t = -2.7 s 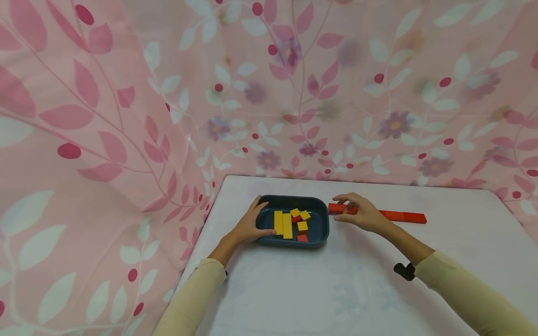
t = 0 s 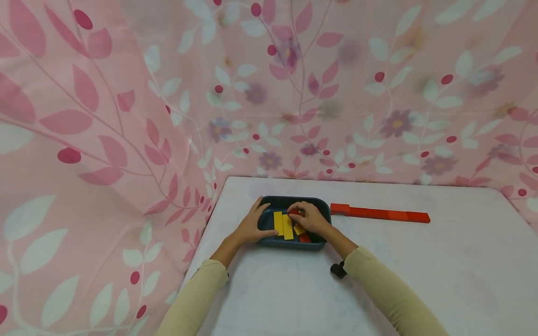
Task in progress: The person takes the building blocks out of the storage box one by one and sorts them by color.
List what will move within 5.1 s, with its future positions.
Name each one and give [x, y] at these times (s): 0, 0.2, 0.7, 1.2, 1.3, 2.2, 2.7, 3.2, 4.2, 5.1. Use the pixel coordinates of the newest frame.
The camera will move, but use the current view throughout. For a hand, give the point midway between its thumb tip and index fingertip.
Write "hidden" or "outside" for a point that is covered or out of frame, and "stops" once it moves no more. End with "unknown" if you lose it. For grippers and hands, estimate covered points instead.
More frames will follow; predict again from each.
small red block: [293, 213] [294, 213] [293, 210] [301, 208] [304, 208] [366, 207] [417, 207] [439, 212] hidden [435, 217]
right hand: [287, 215] [287, 216] [288, 211] [294, 209] [296, 209] [360, 209] [411, 208] [430, 211] unknown

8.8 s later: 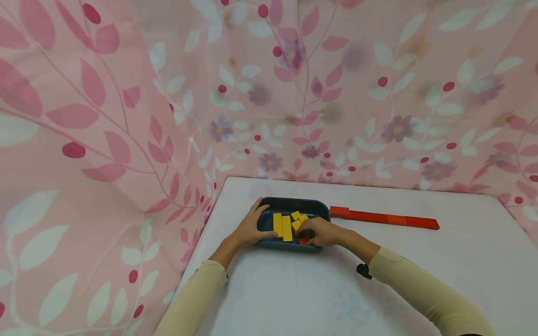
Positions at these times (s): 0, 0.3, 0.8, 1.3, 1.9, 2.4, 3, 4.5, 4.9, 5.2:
small red block: [303, 241] [304, 241] [304, 240] [302, 235] [304, 228] [319, 224] [346, 220] [447, 219] stops
right hand: [299, 242] [300, 242] [300, 241] [298, 238] [296, 231] [312, 228] [341, 226] [444, 224] stops

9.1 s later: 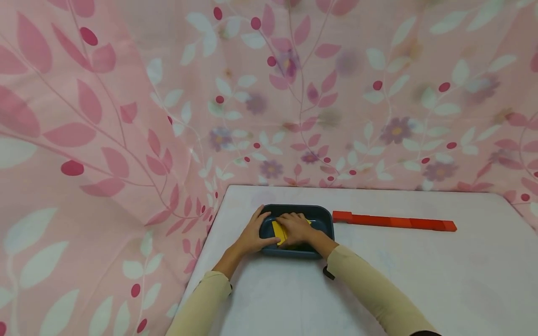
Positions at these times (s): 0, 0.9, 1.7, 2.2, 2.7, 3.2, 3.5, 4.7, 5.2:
long yellow block: [279, 232] [280, 226] [293, 221] [306, 219] [327, 221] [352, 231] [352, 238] stops
right hand: [274, 234] [274, 228] [287, 222] [298, 221] [317, 222] [343, 234] [344, 240] [355, 241] [356, 241]

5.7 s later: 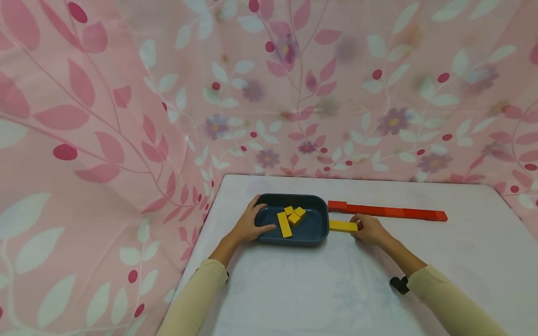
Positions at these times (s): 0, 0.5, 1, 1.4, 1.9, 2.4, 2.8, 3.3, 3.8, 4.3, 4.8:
right hand: [350, 231] [350, 232] [350, 234] [350, 235] [350, 236] [342, 220] [294, 225] [283, 230] stops

